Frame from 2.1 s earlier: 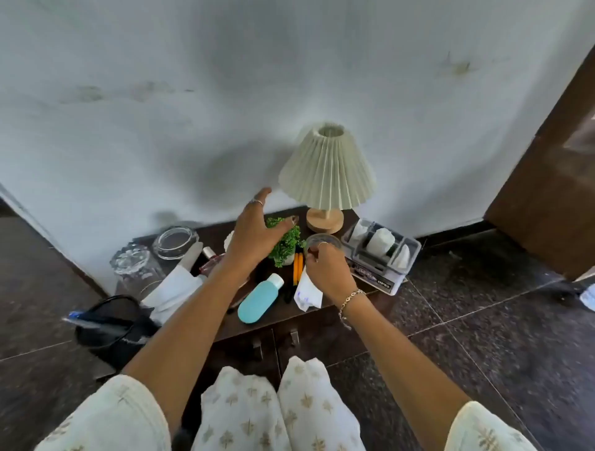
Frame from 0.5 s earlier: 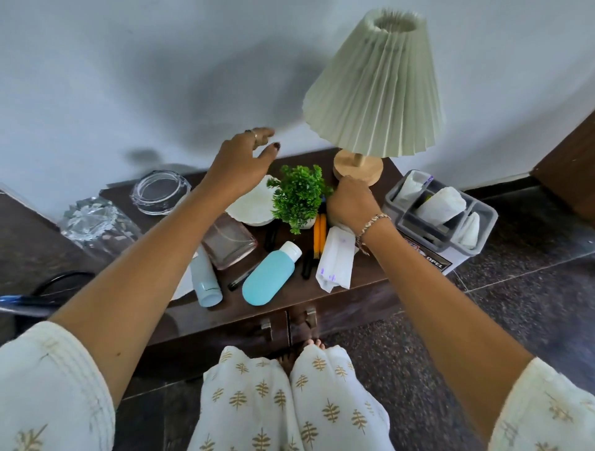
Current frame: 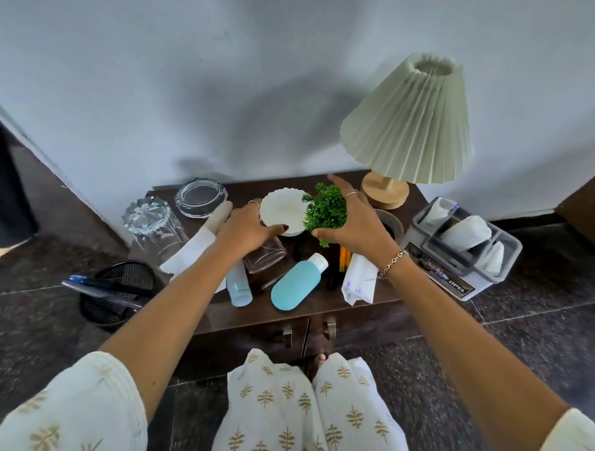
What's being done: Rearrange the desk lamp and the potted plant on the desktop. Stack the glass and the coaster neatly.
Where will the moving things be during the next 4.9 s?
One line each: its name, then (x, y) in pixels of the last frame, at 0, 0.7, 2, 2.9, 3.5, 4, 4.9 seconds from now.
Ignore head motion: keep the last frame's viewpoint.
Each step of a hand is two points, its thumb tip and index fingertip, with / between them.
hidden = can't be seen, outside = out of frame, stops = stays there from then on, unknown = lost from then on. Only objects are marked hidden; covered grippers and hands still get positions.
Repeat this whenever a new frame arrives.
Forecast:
small green potted plant: (325, 211) (301, 160) (287, 198) (306, 170) stops
white scalloped bowl: (284, 211) (285, 212) (288, 220) (308, 190) stops
left hand: (287, 227)/(265, 204) (285, 227)/(261, 198) (289, 231)/(269, 213) (311, 200)/(290, 188) (298, 207)/(276, 176) (203, 184)/(185, 166) (189, 186)/(191, 190)
right hand: (312, 232)/(331, 175) (300, 159)/(308, 134) (314, 224)/(311, 215) (326, 193)/(317, 191) (330, 207)/(316, 192) (265, 196)/(262, 191) (215, 186)/(215, 183)

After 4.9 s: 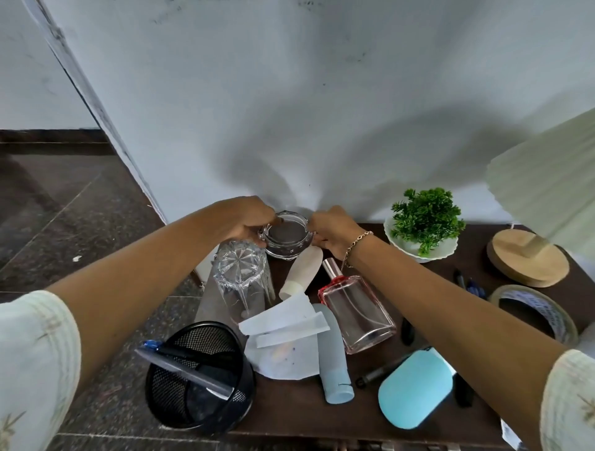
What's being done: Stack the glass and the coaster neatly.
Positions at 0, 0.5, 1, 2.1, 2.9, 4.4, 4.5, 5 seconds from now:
round glass coaster: (286, 233) (288, 232) (294, 216) (280, 237) (275, 245) stops
clear drinking glass: (244, 277) (244, 277) (244, 277) (244, 277) (246, 276) (271, 205) (272, 208) (270, 210)
left hand: (278, 223)/(278, 226) (278, 217)/(280, 222) (284, 225)/(294, 199) (263, 249)/(263, 252) (268, 290)/(253, 245) (280, 240)/(268, 209) (280, 242)/(266, 211) (280, 244)/(262, 212)
right hand: (306, 225)/(306, 223) (313, 230)/(307, 225) (320, 221)/(311, 217) (296, 241)/(295, 228) (301, 267)/(294, 244) (256, 204)/(275, 156) (258, 208)/(277, 160) (255, 214)/(275, 169)

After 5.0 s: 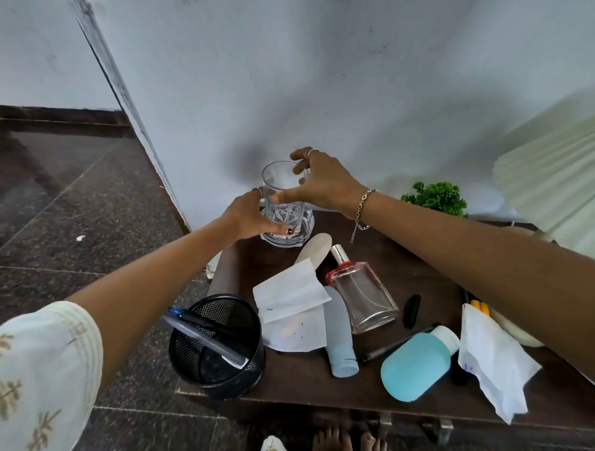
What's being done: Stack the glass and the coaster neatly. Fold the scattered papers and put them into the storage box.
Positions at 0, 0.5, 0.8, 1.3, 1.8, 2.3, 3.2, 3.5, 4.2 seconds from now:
white creased paper: (292, 306) (292, 306) (291, 305) (296, 295) (293, 325) (290, 313) (516, 448) hidden hidden
left hand: (291, 230)/(273, 198) (279, 250)/(273, 225) (275, 280)/(270, 262) (286, 281)/(287, 271) (305, 260)/(305, 260) (276, 285)/(283, 267) (455, 377)/(479, 359) outside unknown
right hand: (270, 198)/(290, 156) (301, 214)/(317, 176) (295, 292)/(294, 253) (304, 259)/(307, 253) (309, 301)/(310, 266) (301, 289)/(295, 278) (521, 394)/(509, 354) outside unknown

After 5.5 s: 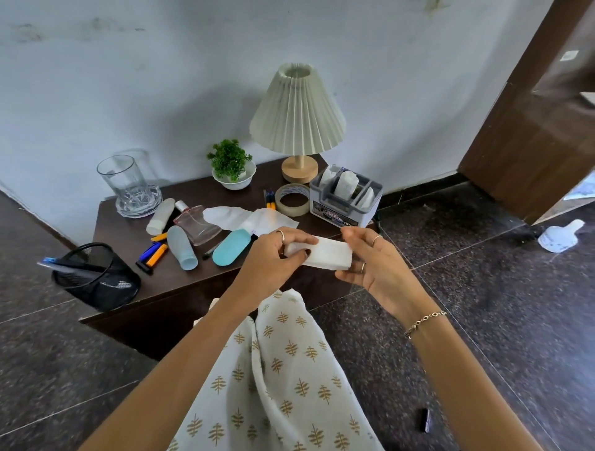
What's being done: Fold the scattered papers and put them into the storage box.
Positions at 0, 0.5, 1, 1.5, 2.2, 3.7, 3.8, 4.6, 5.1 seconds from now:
white creased paper: (322, 254) (340, 230) (369, 161) (360, 164) (350, 167) hidden hidden hidden hidden
white paper with purple marks: (251, 220) (251, 220) (251, 220) (251, 220) (251, 220) (261, 230) (261, 232) (267, 289) (270, 297)
left hand: (306, 248)/(315, 234) (327, 233)/(337, 228) (347, 187)/(357, 179) (339, 231)/(332, 198) (335, 235)/(329, 201) (268, 257)/(263, 239) (265, 264)/(261, 246) (257, 300)/(259, 305) (263, 321)/(247, 297)
right hand: (343, 234)/(337, 233) (360, 226)/(355, 224) (389, 145)/(379, 137) (371, 154)/(358, 153) (357, 156)/(357, 160) (282, 245)/(281, 198) (281, 252)/(269, 221) (274, 296)/(274, 296) (283, 318)/(295, 273)

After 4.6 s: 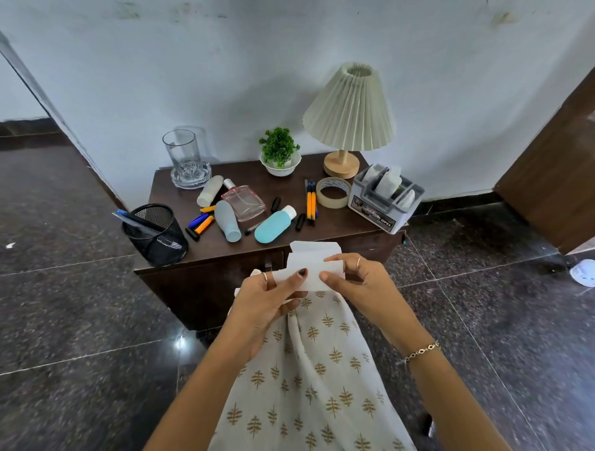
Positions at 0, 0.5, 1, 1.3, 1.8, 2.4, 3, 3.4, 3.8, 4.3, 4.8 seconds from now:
white paper with purple marks: (311, 266) (313, 274) (306, 285) (309, 297) (311, 306) (310, 306) (307, 306) (303, 303) (307, 292) (326, 242) (341, 243)
left hand: (305, 272)/(304, 278) (306, 293)/(292, 271) (293, 300)/(300, 295) (292, 315)/(292, 298) (304, 346)/(308, 329) (292, 306)/(282, 338) (292, 308)/(289, 304) (288, 300)/(284, 283) (307, 300)/(297, 283) (302, 222)/(301, 222) (342, 261)/(339, 219)
right hand: (320, 271)/(318, 273) (326, 293)/(341, 254) (320, 339)/(316, 300) (337, 323)/(324, 314) (339, 325)/(332, 326) (323, 336)/(317, 321) (319, 303)/(307, 285) (314, 317)/(311, 291) (318, 282)/(311, 283) (336, 267)/(330, 215) (365, 238)/(354, 228)

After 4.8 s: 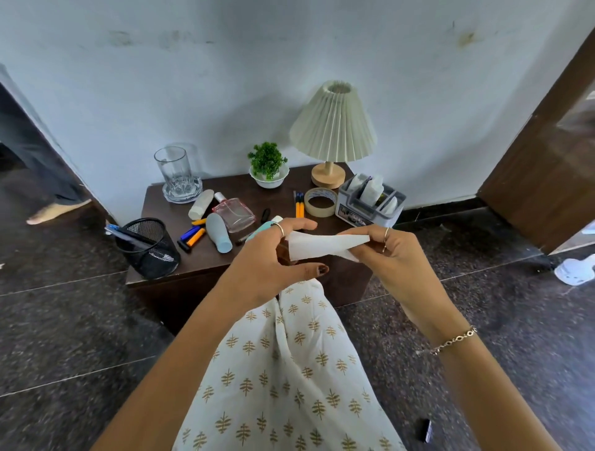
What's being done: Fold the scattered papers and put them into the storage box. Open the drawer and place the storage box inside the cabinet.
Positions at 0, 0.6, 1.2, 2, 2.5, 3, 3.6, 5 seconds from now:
white paper with purple marks: (324, 246) (329, 244) (368, 222) (390, 186) (389, 184) stops
left hand: (325, 263)/(321, 224) (317, 238)/(319, 228) (349, 222)/(362, 217) (369, 233)/(358, 202) (365, 238)/(356, 207) (365, 239)/(357, 206) (361, 241)/(353, 210) (285, 257)/(286, 227)
right hand: (345, 241)/(335, 232) (344, 241)/(337, 232) (379, 201)/(367, 209) (396, 179)/(385, 176) (383, 183)/(379, 176) (389, 188)/(390, 171) (384, 182)/(387, 175) (288, 279)/(289, 283)

